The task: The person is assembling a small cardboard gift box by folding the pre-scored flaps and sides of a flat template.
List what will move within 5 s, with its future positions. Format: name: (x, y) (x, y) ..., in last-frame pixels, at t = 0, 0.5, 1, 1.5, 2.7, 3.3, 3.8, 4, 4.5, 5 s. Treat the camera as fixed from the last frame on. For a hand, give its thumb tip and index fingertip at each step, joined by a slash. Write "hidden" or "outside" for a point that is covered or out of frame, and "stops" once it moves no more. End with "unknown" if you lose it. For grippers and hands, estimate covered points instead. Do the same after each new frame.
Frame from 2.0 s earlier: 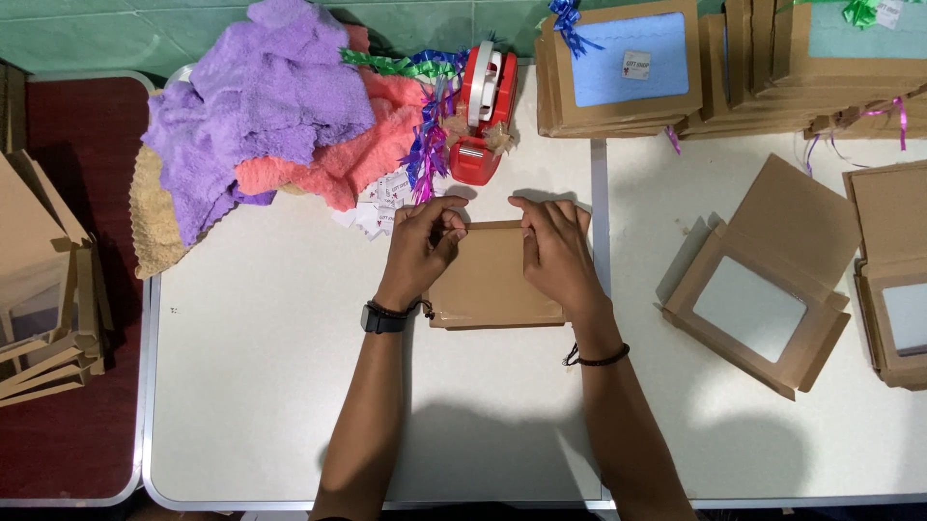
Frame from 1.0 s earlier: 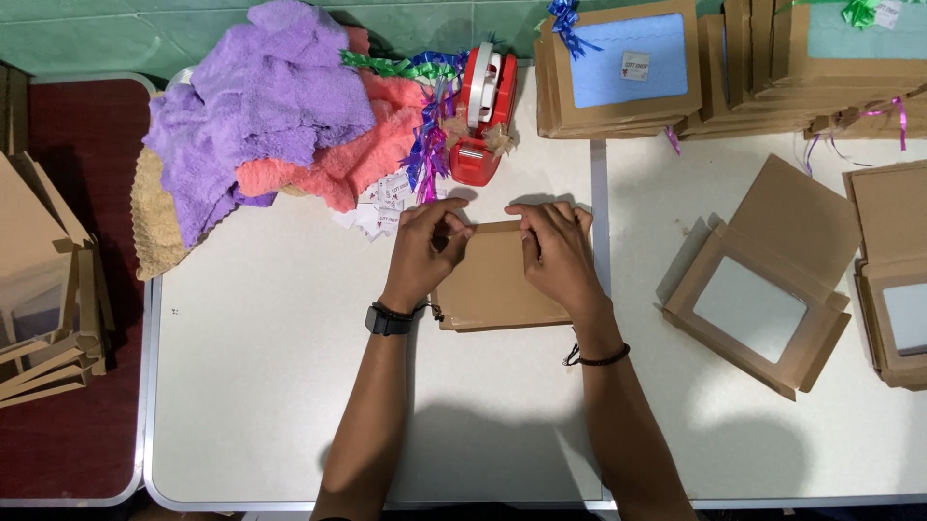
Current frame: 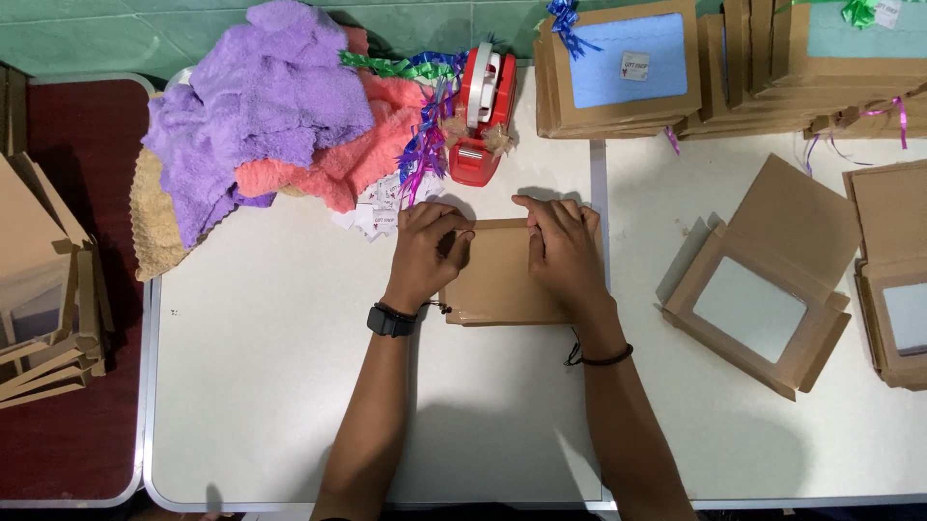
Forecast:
brown cardboard box template with window: (511, 272) (510, 274) (513, 275) (513, 275) (514, 278) (514, 279) (508, 264) (501, 254) stops
left hand: (470, 234)/(468, 231) (470, 232)/(470, 232) (469, 230)/(469, 232) (471, 229)/(469, 233) (473, 229)/(473, 232) (475, 233)/(475, 234) (459, 215)/(460, 214) (447, 210)/(447, 206) (446, 214)/(432, 189) (446, 215)/(445, 210)
right hand: (535, 232)/(517, 202) (528, 232)/(510, 200) (523, 234)/(508, 208) (521, 233)/(504, 216) (513, 236)/(495, 206) (512, 237)/(496, 216) (560, 199)/(569, 186) (573, 202)/(572, 191) (564, 215)/(565, 204) (567, 212)/(566, 211)

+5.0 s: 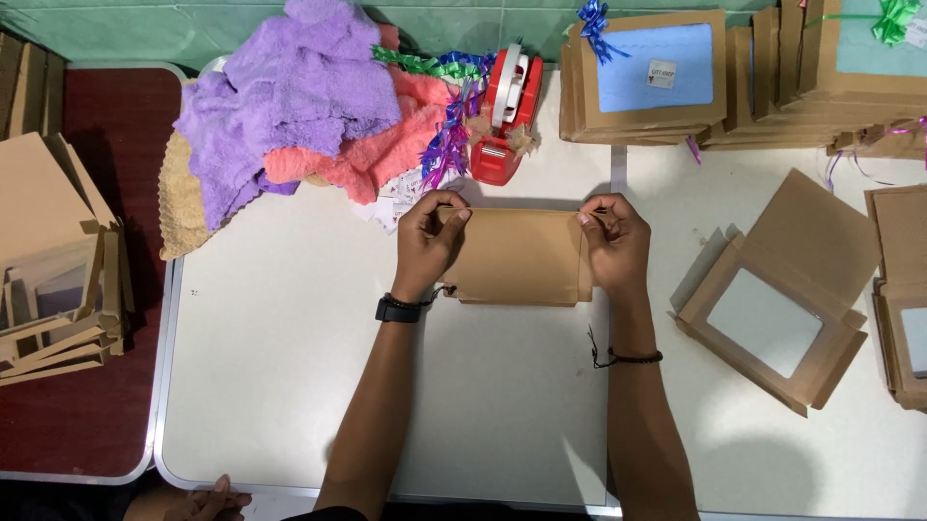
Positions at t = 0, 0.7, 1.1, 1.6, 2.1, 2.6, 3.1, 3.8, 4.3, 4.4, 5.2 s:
brown cardboard box template with window: (519, 256) (518, 255) (522, 259) (525, 261) (525, 267) (525, 275) (520, 277) (511, 278) (515, 288) (511, 289) (520, 280)
left hand: (466, 212)/(465, 207) (461, 206)/(463, 206) (466, 212)/(466, 209) (471, 213)/(472, 211) (479, 218)/(482, 214) (479, 226)/(476, 226) (499, 228)/(495, 224) (519, 238)/(514, 232) (542, 240)/(529, 244) (542, 242)/(526, 248) (458, 248)/(446, 253)
right hand: (584, 216)/(583, 214) (582, 223)/(587, 213) (578, 220)/(582, 219) (576, 220)/(581, 221) (577, 222)/(579, 216) (576, 228)/(579, 221) (572, 237)/(577, 229) (561, 233)/(560, 225) (555, 238)/(557, 234) (551, 239)/(552, 235) (569, 233)/(570, 226)

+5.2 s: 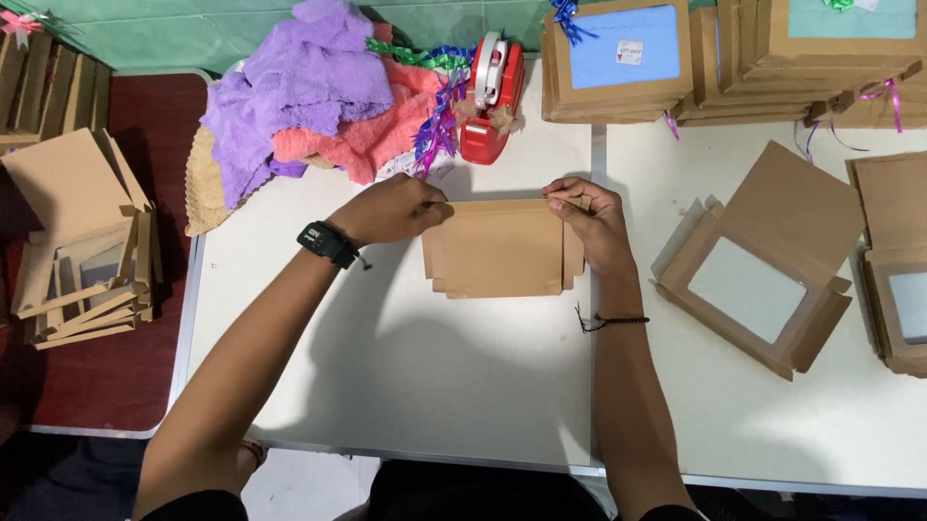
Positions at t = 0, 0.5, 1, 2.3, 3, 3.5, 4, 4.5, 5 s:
left hand: (443, 217)/(434, 225) (451, 209)/(439, 217) (452, 209)/(457, 219) (452, 202)/(467, 205) (473, 207)/(484, 213) (500, 205)/(502, 206) (517, 201)/(524, 194) (520, 223)/(531, 150) (513, 237)/(518, 194)

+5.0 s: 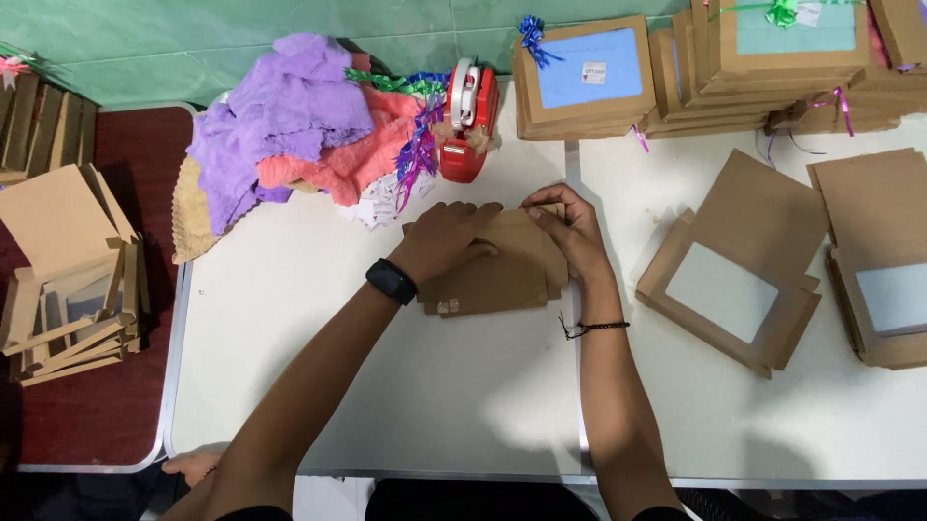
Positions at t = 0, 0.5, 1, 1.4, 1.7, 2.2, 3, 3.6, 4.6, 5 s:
left hand: (494, 251)/(497, 209) (495, 226)/(497, 207) (512, 217)/(513, 212) (508, 217)/(512, 216) (499, 220)/(503, 215) (475, 222)/(481, 221) (440, 227)/(440, 208) (443, 226)/(452, 213) (439, 223)/(433, 230) (473, 237)/(464, 215)

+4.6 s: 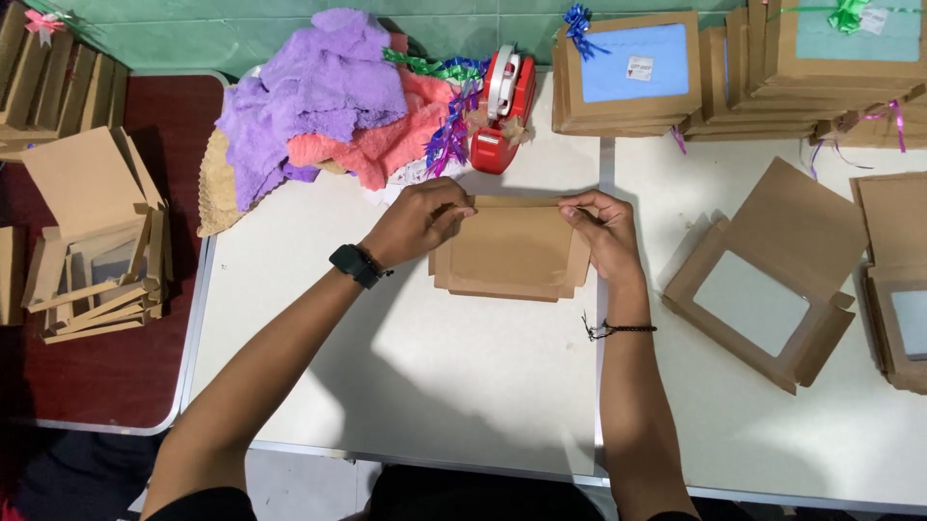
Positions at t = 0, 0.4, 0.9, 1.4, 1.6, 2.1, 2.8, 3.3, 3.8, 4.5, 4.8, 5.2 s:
brown cardboard box template with window: (510, 247) (511, 250) (517, 252) (515, 247) (511, 241) (509, 238) (511, 237) (511, 241) (504, 229) (514, 215) (524, 206) (511, 201)
left hand: (470, 211)/(464, 218) (503, 229)/(495, 206) (504, 218)/(502, 206) (474, 211)/(454, 173) (471, 207)/(463, 185) (467, 206)/(462, 194) (478, 212)/(473, 203) (479, 211)/(475, 205) (459, 189)/(447, 159) (446, 194)/(437, 199) (453, 205)/(445, 205) (426, 220)/(429, 181)
right hand: (562, 208)/(563, 201) (550, 214)/(550, 204) (556, 205)/(555, 200) (563, 204)/(570, 191) (563, 207)/(569, 200) (571, 204)/(575, 197) (569, 188)/(567, 189) (559, 193)/(556, 192) (576, 204)/(584, 181) (592, 205)/(601, 168) (589, 195)/(598, 175) (605, 199)/(607, 191)

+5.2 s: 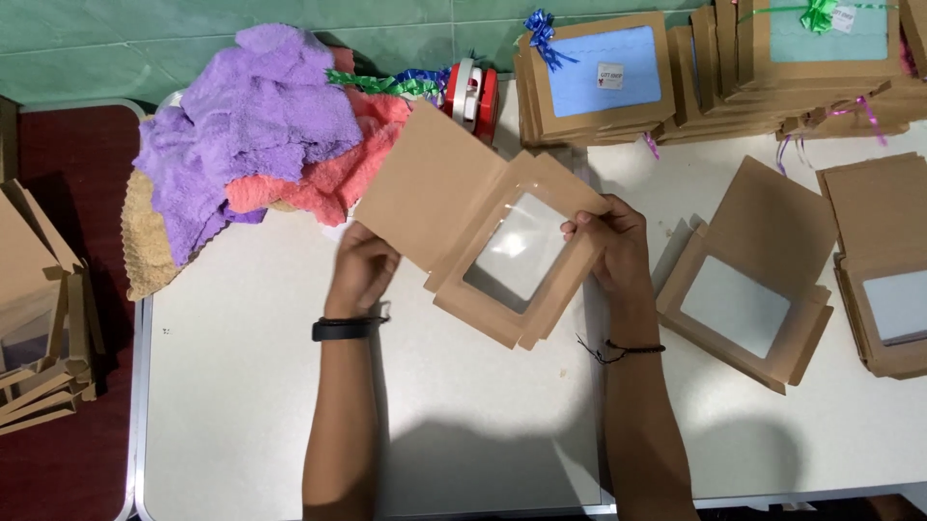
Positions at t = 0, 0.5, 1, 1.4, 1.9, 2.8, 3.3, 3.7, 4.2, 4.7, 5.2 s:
brown cardboard box template with window: (482, 224) (457, 273) (451, 280) (449, 290) (446, 287) (451, 299) (443, 299) (438, 299) (442, 300) (439, 299) (434, 297)
left hand: (392, 253)/(391, 210) (391, 223)/(385, 206) (442, 234)/(432, 211) (429, 236)/(425, 231) (438, 234)/(435, 218) (445, 247)/(446, 232) (444, 245)/(444, 235) (448, 246)/(443, 235) (464, 248)/(457, 235) (466, 245)/(460, 237) (456, 241)/(455, 234)
right hand: (580, 215)/(582, 206) (539, 237)/(532, 223) (532, 224)/(553, 183) (531, 227)/(537, 208) (534, 223)/(534, 213) (524, 244)/(528, 220) (524, 245)/(529, 204) (519, 241)/(525, 213) (511, 249)/(516, 223) (504, 246)/(506, 237) (516, 246)/(516, 238)

